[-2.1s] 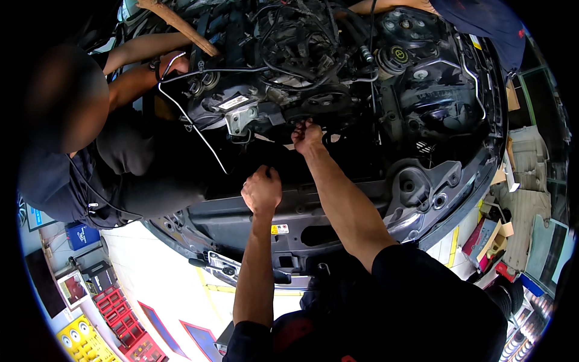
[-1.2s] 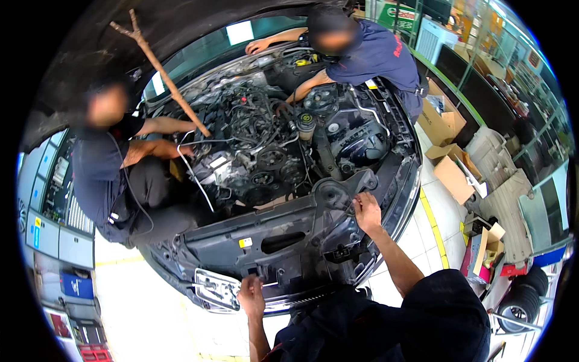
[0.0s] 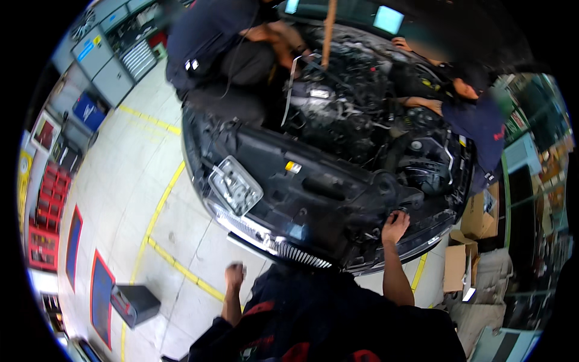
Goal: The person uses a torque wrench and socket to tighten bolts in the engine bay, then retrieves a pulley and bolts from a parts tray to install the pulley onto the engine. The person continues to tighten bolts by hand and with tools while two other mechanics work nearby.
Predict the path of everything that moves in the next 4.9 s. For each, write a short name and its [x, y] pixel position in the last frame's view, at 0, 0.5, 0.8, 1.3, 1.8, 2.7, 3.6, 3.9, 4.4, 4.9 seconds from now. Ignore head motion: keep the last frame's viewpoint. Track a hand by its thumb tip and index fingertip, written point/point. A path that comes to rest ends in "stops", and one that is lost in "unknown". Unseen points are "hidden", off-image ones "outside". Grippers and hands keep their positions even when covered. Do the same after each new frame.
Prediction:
left hand: [240, 264]/[243, 266] [249, 269]/[249, 269] [250, 288]/[248, 288] [263, 240]/[262, 243] [339, 219]/[330, 212] [312, 186]/[296, 189] [305, 201]/[287, 209] [318, 186]/[297, 200] [319, 183]/[301, 196] [319, 177]/[301, 190]
right hand: [393, 215]/[395, 213] [392, 215]/[394, 214] [391, 218]/[393, 216] [395, 220]/[396, 218] [439, 263]/[440, 261] [464, 198]/[464, 195] [457, 183]/[457, 178] [458, 181]/[457, 177] [457, 174]/[457, 170] [444, 129]/[443, 115]

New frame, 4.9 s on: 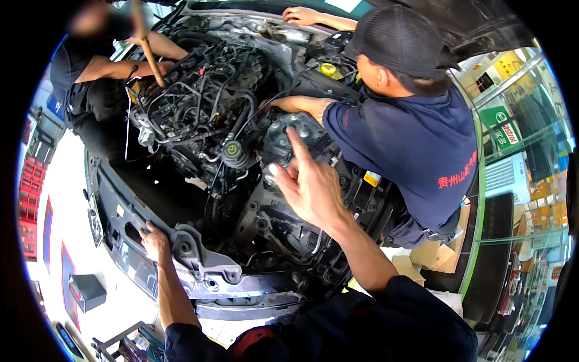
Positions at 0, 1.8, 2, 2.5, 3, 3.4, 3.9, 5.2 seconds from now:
right hand: [276, 172]/[296, 138] [330, 181]/[334, 164] stops

